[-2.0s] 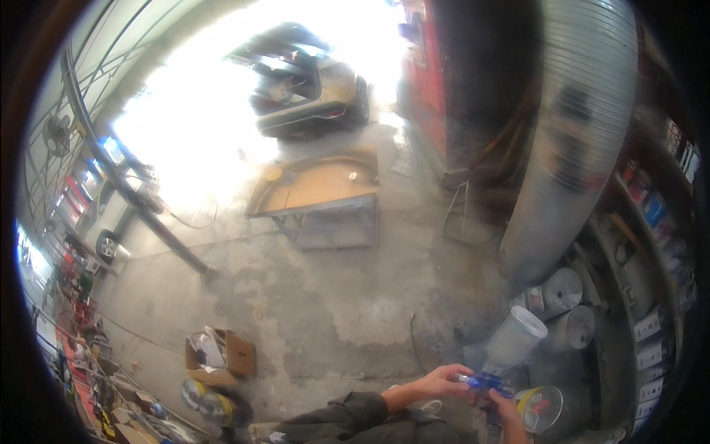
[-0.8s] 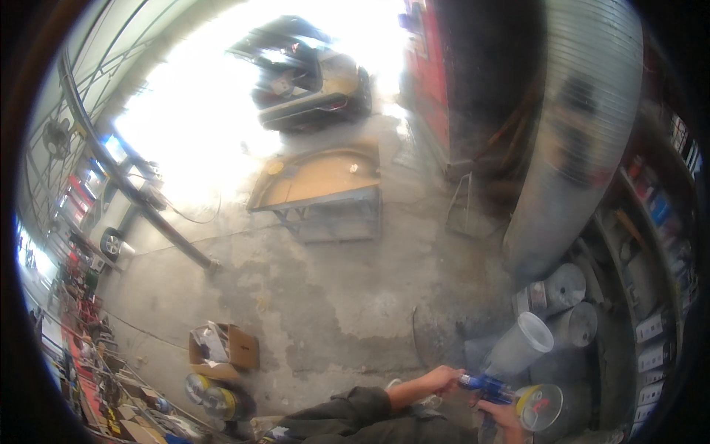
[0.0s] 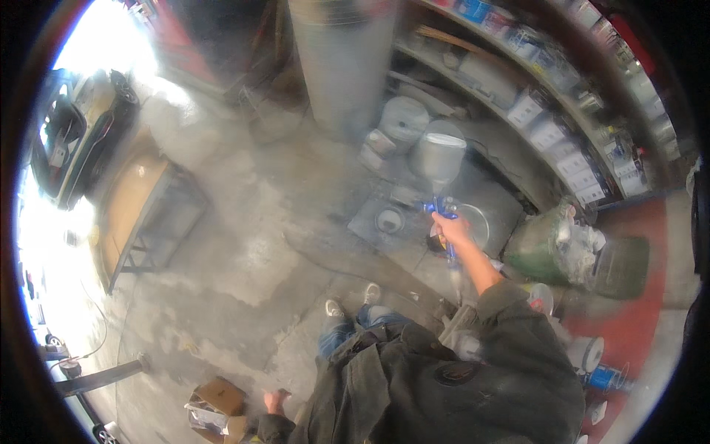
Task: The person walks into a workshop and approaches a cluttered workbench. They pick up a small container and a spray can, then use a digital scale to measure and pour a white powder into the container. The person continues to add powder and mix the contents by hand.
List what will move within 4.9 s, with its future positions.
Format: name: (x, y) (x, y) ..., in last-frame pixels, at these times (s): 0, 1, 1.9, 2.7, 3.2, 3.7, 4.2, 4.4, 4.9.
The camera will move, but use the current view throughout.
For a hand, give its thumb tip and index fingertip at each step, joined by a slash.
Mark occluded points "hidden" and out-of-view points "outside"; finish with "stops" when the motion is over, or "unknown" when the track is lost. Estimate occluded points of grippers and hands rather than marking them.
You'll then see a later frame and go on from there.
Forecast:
blue spray gun with plastic cup: (442, 200) outside (504, 408) (502, 428) stops
left hand: (280, 386)/(284, 388) (315, 277)/(316, 276) (456, 389)/(468, 377) (453, 426)/(461, 420) (434, 436)/(441, 428) (423, 425)/(429, 414) (404, 399)/(405, 386) (411, 394)/(410, 382) (411, 410)/(412, 403)
right hand: (432, 214)/(437, 218) (454, 429)/(469, 427) (487, 370)/(494, 384) (448, 441)/(449, 439) outside outside outside outside outside

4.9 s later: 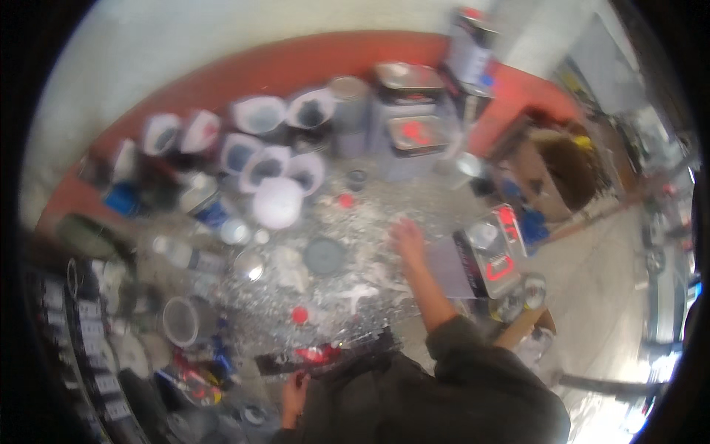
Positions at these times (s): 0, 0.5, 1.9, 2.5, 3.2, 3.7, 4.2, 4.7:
white mixing cup: (466, 170) (466, 170) (355, 277) (329, 335) (320, 332) (295, 366) (251, 424) (245, 439)
long metal mixing stick: (468, 122) (468, 122) (319, 234) (278, 300) (321, 319) (259, 309) (192, 401) (176, 417)
left hand: (308, 376)/(304, 372) (297, 380)/(294, 378) (333, 326)/(320, 297) (335, 350)/(333, 319) (335, 348)/(318, 309) (314, 371)/(297, 352) (282, 422)/(255, 402) (275, 437)/(241, 410)
right hand: (396, 225)/(402, 220) (437, 179)/(462, 195) (335, 283)/(369, 265) (311, 341)/(308, 308) (320, 333)/(328, 327) (357, 342)/(355, 332) (351, 356)/(349, 351) (366, 383)/(362, 376)

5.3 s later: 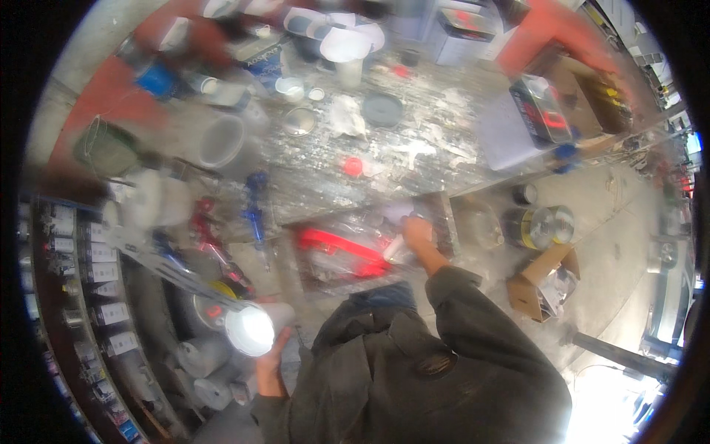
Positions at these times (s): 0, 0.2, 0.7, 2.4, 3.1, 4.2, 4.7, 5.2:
white mixing cup: (254, 329) (260, 318) (257, 310) (239, 340) (239, 341) (303, 256) (327, 136) (329, 136)
long metal mixing stick: (172, 270) (188, 253) (173, 253) (143, 318) (142, 319) (261, 172) (300, 72) (301, 67)
white paper cone strainer: (397, 213) (396, 220) (306, 116) (225, 123) (235, 125) (416, 220) (464, 225) (436, 212)
left hand: (290, 329)/(262, 301) (296, 323)/(268, 295) (306, 313)/(283, 286) (303, 319)/(272, 305) (303, 320)/(271, 306) (327, 263)/(309, 239) (344, 158)/(327, 143) (335, 167)/(312, 152)
right hand: (400, 226)/(404, 223) (405, 230)/(408, 230) (356, 144)/(347, 135) (204, 156)/(232, 148) (214, 141)/(224, 140) (422, 204)/(420, 220) (472, 215)/(468, 221) (445, 207)/(445, 212)

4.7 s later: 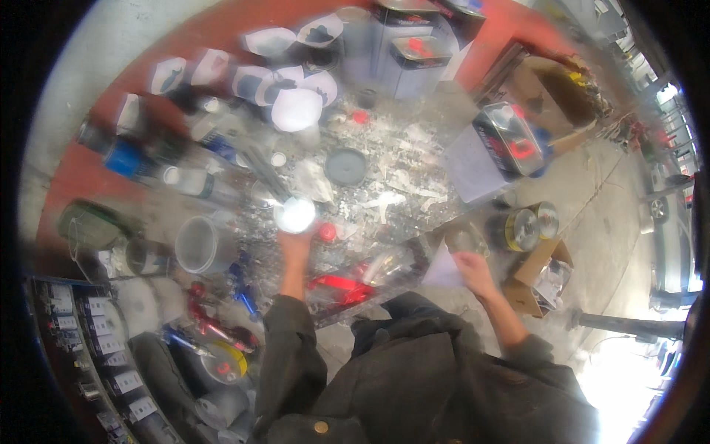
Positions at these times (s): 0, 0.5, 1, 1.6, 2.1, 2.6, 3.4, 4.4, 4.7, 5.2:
white mixing cup: (295, 216) (297, 215) (296, 213) (296, 213) (296, 213) (296, 213) (280, 225) (286, 235) (291, 233) (296, 252)
long metal mixing stick: (255, 161) (255, 154) (255, 159) (255, 159) (255, 159) (255, 159) (237, 168) (223, 170) (229, 154) (248, 175)
white paper cone strainer: (444, 268) (414, 263) (390, 280) (432, 236) (196, 182) (185, 241) stops
white paper cone strainer: hidden hidden (384, 283) (389, 274) (388, 269) stops
small rectangular metal can: hidden hidden hidden hidden hidden hidden (514, 135) (533, 226) (511, 255) (432, 170)
red can cap: hidden hidden hidden hidden hidden hidden (505, 117) (550, 207) (524, 232) (433, 154)
left hand: (318, 221)/(298, 208) (311, 232)/(286, 219) (379, 293)/(377, 285) (370, 280)/(363, 273) (342, 305)/(337, 298) (313, 286)/(303, 276) (287, 238)/(268, 231) (306, 255)/(282, 234) (318, 259)/(297, 236) (325, 266)/(302, 245)
right hand: (450, 257)/(448, 263) (422, 257)/(423, 260) (388, 287)/(391, 276) (442, 237)/(451, 225) (217, 240)/(198, 233) (316, 252)/(306, 236) (528, 159)/(544, 145) (538, 234)/(560, 201) (516, 271)/(532, 229) (443, 195)/(446, 138)

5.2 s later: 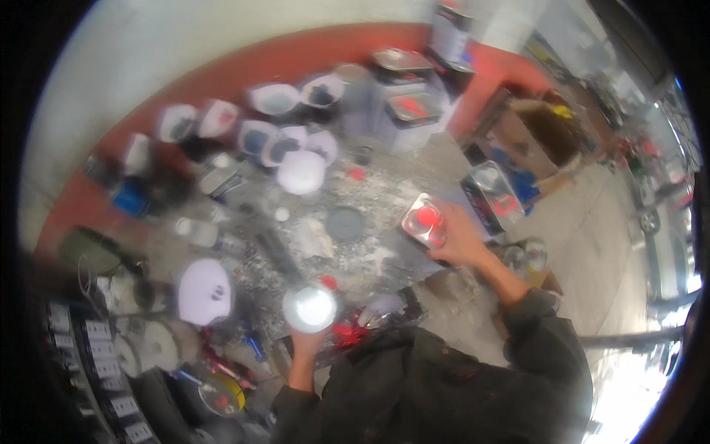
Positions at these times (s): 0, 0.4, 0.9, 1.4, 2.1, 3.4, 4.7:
white mixing cup: (309, 307) (313, 292) (319, 288) (322, 288) (314, 287) (324, 274) (337, 282)
long metal mixing stick: (272, 246) (275, 221) (285, 214) (286, 214) (262, 221) (281, 205) (281, 222)
small rectangular metal can: (426, 230) (414, 219) (416, 224) (419, 224) (416, 223) (450, 209) (450, 209)
large rectangular metal can: (489, 200) (489, 200) (489, 200) (489, 200) (489, 200) (486, 172) (497, 165)
red can cap: (427, 216) (420, 199) (418, 199) (420, 201) (422, 200) (449, 191) (449, 191)
left hand: (329, 315)/(308, 295) (338, 304)/(316, 284) (347, 303)/(331, 283) (349, 302)/(332, 277) (339, 296)/(318, 274) (333, 292)/(308, 271) (347, 301)/(323, 275)
right hand: (436, 252)/(439, 201) (420, 222)/(425, 189) (425, 202)/(427, 190) (427, 201)/(423, 194) (424, 238)/(427, 194) (494, 182)/(508, 152) (435, 211)/(433, 173)

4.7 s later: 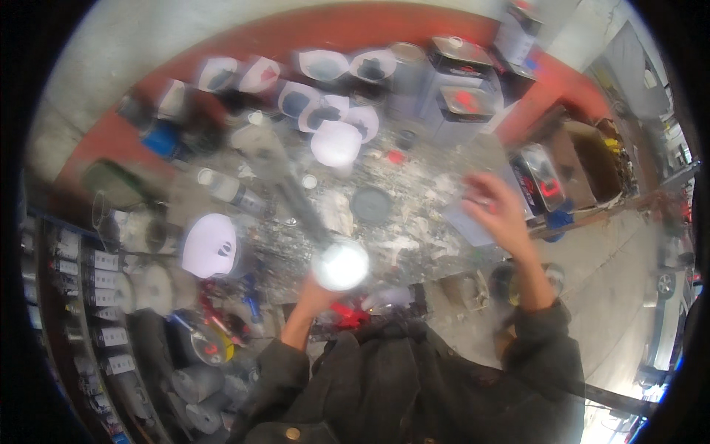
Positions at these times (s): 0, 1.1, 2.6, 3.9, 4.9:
white mixing cup: (341, 265) (370, 283) (364, 282) (319, 295) (307, 334)
long metal mixing stick: (291, 194) (440, 266) (328, 208) (258, 238) (223, 299)
red can cap: (484, 196) (484, 196) (483, 188) (488, 185) (556, 193)
left hand: (350, 284)/(332, 252) (380, 306)/(366, 263) (382, 300)/(364, 270) (342, 306)/(324, 281) (337, 339)/(310, 315)
right hand: (460, 213)/(467, 173) (388, 285)/(393, 280) (485, 182)/(496, 185) (488, 177)/(502, 181) (554, 194)/(559, 186)

